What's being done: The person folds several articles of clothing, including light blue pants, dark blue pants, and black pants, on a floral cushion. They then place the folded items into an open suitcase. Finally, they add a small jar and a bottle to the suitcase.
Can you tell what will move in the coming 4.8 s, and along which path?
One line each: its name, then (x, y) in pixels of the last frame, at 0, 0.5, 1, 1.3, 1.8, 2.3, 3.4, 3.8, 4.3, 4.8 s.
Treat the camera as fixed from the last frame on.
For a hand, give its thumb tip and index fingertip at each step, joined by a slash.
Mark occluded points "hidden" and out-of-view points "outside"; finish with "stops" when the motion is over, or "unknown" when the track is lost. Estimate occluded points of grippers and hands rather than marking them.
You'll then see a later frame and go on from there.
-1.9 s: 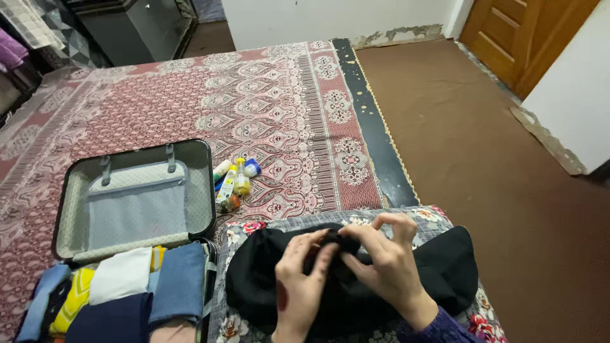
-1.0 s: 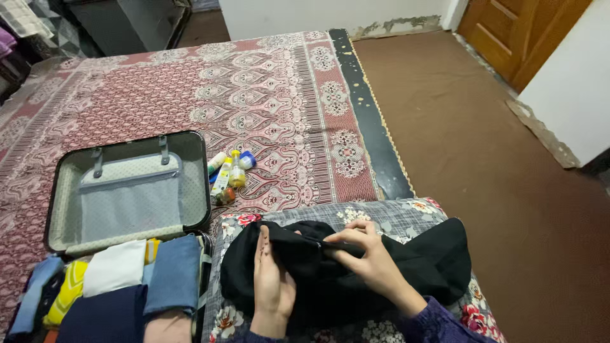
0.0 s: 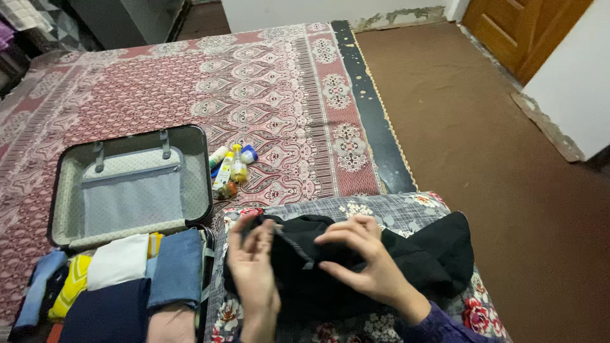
black pants: (345, 272) (343, 267) (342, 262) (344, 259) (336, 246) (342, 227) (294, 264) (301, 264) (304, 264) (310, 267)
left hand: (267, 230)/(250, 215) (324, 259)/(308, 231) (289, 233)/(288, 223) (232, 259)/(215, 253) (219, 277)/(197, 246) (283, 257)/(247, 228) (137, 309)/(101, 301) (271, 299)/(264, 278) (302, 304)/(292, 277) (278, 318)/(271, 299)
right hand: (322, 269)/(320, 241) (352, 227)/(348, 221) (412, 230)/(410, 208) (461, 204)/(485, 193) (434, 265)/(421, 239) (418, 264)/(429, 258) (439, 243)/(441, 234) (434, 262)/(454, 245) (461, 267)/(465, 266) (446, 249)/(453, 247)

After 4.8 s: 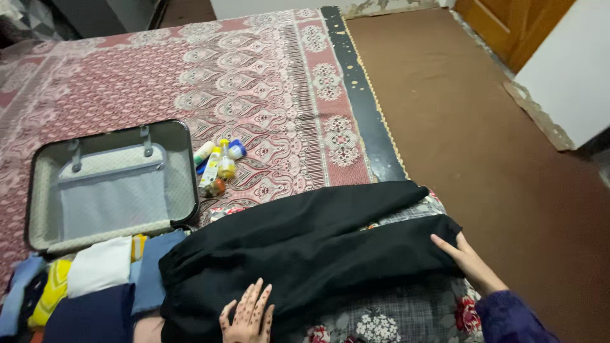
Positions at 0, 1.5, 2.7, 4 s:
black pants: (300, 262) (302, 252) (326, 280) (300, 226)
left hand: (269, 314)/(262, 296) (294, 263)/(294, 251) (152, 308)/(145, 310) (164, 301)/(175, 276)
right hand: (437, 240)/(444, 235) (377, 230)/(371, 216) (479, 275)/(467, 260) (464, 233)/(456, 230)

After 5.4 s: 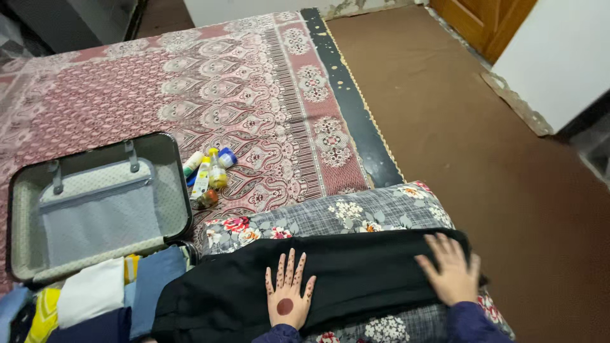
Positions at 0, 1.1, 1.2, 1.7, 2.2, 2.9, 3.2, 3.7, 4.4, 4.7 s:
black pants: (319, 284) (320, 282) (316, 283) (331, 296) (350, 289) (351, 297) (356, 288) (365, 289) (358, 285) (375, 284)
left hand: (312, 278)/(301, 253) (203, 328)/outside (199, 320)/(155, 341) (256, 329)/(247, 285) (273, 322)/(273, 305) (254, 299)/(249, 284) (310, 295)/(305, 275) (304, 293)/(269, 278) (335, 286)/(340, 269) (358, 281)/(350, 259)
right hand: (419, 261)/(431, 236) (226, 328)/(214, 298) (227, 328)/(215, 299) (271, 284)/(271, 260) (265, 308)/(261, 277) (278, 313)/(277, 285) (346, 289)/(341, 274) (335, 294)/(347, 260) (385, 267)/(373, 258) (391, 282)/(411, 245)

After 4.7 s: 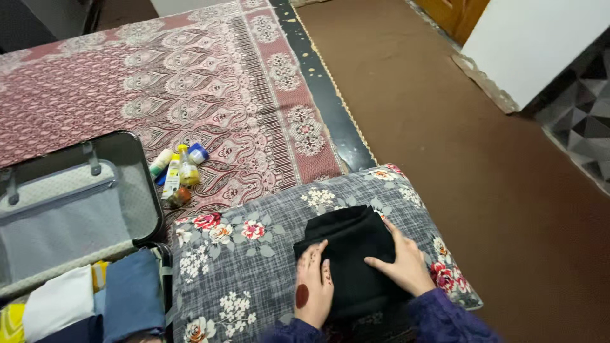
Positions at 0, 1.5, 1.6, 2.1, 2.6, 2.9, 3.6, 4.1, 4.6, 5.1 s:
black pants: (351, 262) (164, 320) (138, 327) (93, 303) (86, 310) (95, 305) (90, 306) stops
left hand: (334, 261)/(326, 241) outside outside (57, 309)/(53, 312) (75, 304)/(58, 288) (88, 302)/(71, 287) (90, 323)/(56, 310) (99, 322)/(69, 309) outside (37, 324)/outside
right hand: (366, 259)/(385, 221) (176, 310)/(204, 292) (143, 321)/(175, 303) (97, 303)/(133, 292) (77, 309)/(84, 274) (90, 303)/(96, 270) (94, 302)/(98, 271) (115, 311)/(115, 285) (43, 320)/(42, 284) (52, 325)/(63, 284)

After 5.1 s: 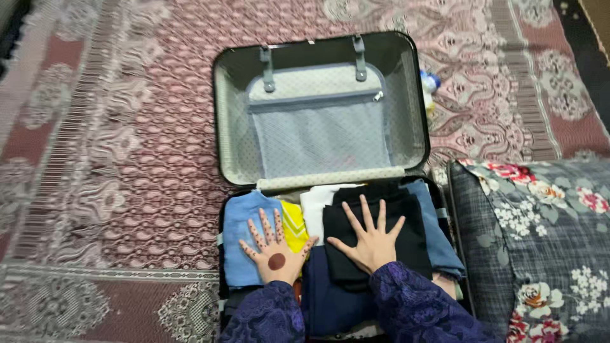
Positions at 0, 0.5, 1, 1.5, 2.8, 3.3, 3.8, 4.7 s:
black hard-shell suitcase: (329, 183) (329, 183) (329, 183) (329, 183) (329, 183) (329, 183) (317, 182) (314, 183)
left hand: (313, 238)/(272, 210) (308, 236)/(274, 211) (382, 299)/(366, 256) outside/(377, 285) (271, 243)/(261, 220) (285, 193)/(275, 176) (276, 192)/(275, 182) (318, 165)/(318, 153)
right hand: (329, 242)/(343, 202) (354, 248)/(371, 209) (380, 300)/(388, 262) outside/(379, 286) (398, 223)/(409, 195) (367, 190)/(376, 169) (366, 189)/(370, 172) (377, 168)/(381, 158)

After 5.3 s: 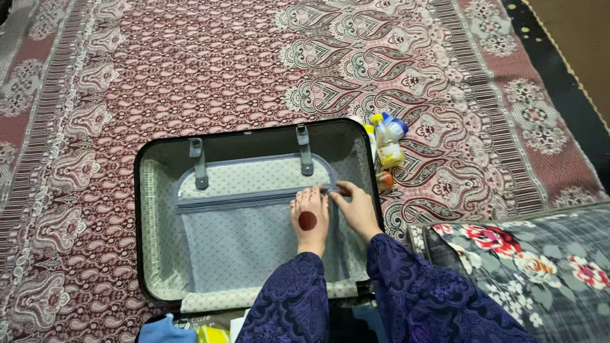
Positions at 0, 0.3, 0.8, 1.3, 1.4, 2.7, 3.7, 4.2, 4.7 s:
small glass jar with orange contents: (384, 181) (384, 181) (384, 181) (384, 181) (384, 181) (384, 181) (402, 162) (474, 180) (529, 275)
black hard-shell suitcase: (262, 291) (265, 289) (267, 292) (272, 281) stops
left hand: (325, 196)/(319, 190) (320, 195)/(317, 195) (211, 209)/(212, 210) (232, 217)/(228, 200) (244, 221)/(243, 204) (411, 204)/(392, 187) (390, 188)/(379, 163) (451, 189)/(442, 161) (527, 311)/(496, 255)
right hand: (332, 193)/(339, 183) (333, 192)/(338, 186) (335, 191)/(339, 186) (320, 208)/(317, 185) (319, 212)/(313, 191) (436, 198)/(436, 181) (408, 170)/(409, 149) (500, 172)/(461, 188) (562, 276)/(499, 265)

